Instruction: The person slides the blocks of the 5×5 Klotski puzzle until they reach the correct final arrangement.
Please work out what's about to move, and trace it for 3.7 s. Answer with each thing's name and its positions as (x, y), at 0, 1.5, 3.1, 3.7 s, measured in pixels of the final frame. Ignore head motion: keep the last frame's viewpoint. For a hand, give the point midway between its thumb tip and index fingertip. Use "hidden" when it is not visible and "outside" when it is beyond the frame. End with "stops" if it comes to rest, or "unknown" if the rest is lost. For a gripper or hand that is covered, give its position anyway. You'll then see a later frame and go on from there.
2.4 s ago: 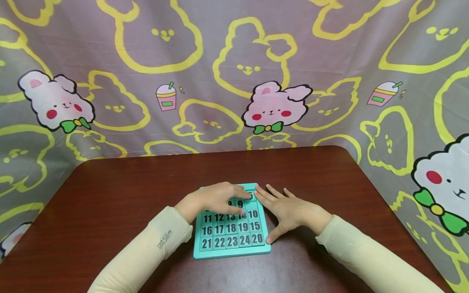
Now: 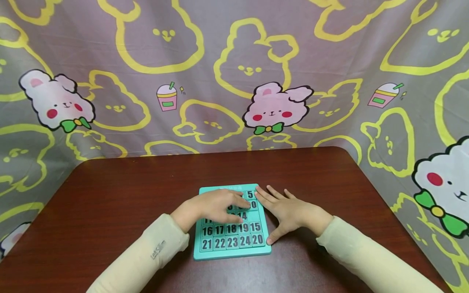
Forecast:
number 15 tile: (255, 228) (256, 226) (254, 216) (254, 215)
left hand: (247, 215) (253, 237) (251, 231) unknown

